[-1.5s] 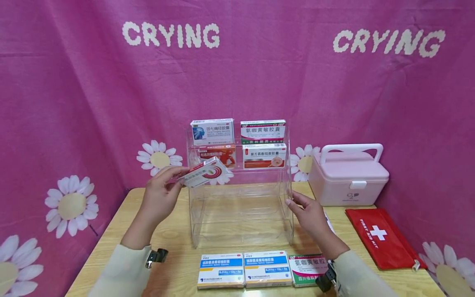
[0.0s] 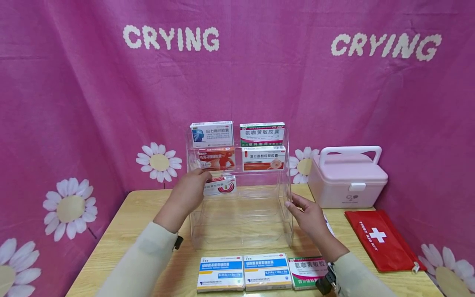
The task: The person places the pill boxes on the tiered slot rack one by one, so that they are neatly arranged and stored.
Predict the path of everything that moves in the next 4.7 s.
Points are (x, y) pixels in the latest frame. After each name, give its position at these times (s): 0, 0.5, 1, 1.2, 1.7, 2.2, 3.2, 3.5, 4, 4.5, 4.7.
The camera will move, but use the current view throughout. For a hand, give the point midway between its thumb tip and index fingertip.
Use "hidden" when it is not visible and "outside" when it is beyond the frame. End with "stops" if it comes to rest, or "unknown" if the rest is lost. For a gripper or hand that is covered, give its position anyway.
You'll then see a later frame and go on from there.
white, pink and green pill box: (311, 272) (311, 272) (311, 272) (311, 272) (311, 272) (311, 272) (317, 273) (318, 273) (303, 227) (264, 169) (264, 165)
left hand: (213, 181) (199, 181) (198, 197) stops
right hand: (288, 194) (288, 194) (288, 194) (288, 194) (289, 194) (313, 229) (323, 261) (330, 256) (320, 215) (287, 166) (284, 162)

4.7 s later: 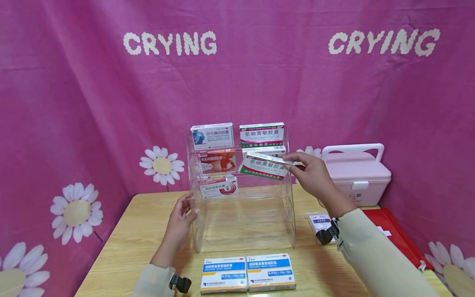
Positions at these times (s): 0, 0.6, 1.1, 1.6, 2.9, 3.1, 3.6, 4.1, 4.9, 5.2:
white, pink and green pill box: (265, 166) (264, 177) (263, 182) stops
white and blue pill box: (270, 272) (270, 272) (270, 272) (270, 272) (278, 269) (279, 270) (265, 234) (241, 204) (220, 208) (217, 209)
right hand: (284, 162) (279, 168) (278, 173) (282, 194) (285, 261) (288, 256) (280, 225) (256, 198) (235, 199) (232, 201)

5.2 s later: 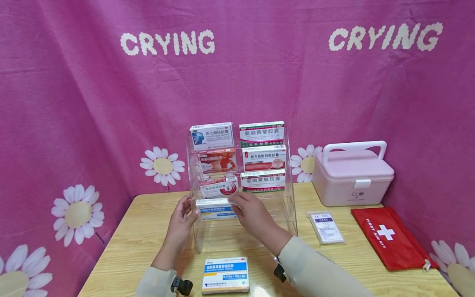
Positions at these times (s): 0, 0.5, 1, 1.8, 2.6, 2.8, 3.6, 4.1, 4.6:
white and blue pill box: (225, 276) (225, 276) (225, 276) (225, 275) (231, 275) (235, 276) (268, 194) (265, 202) (265, 205)
right hand: (233, 201) (243, 227) (246, 265) (241, 268) (245, 261) (250, 258) (286, 189) (281, 194) (279, 196)

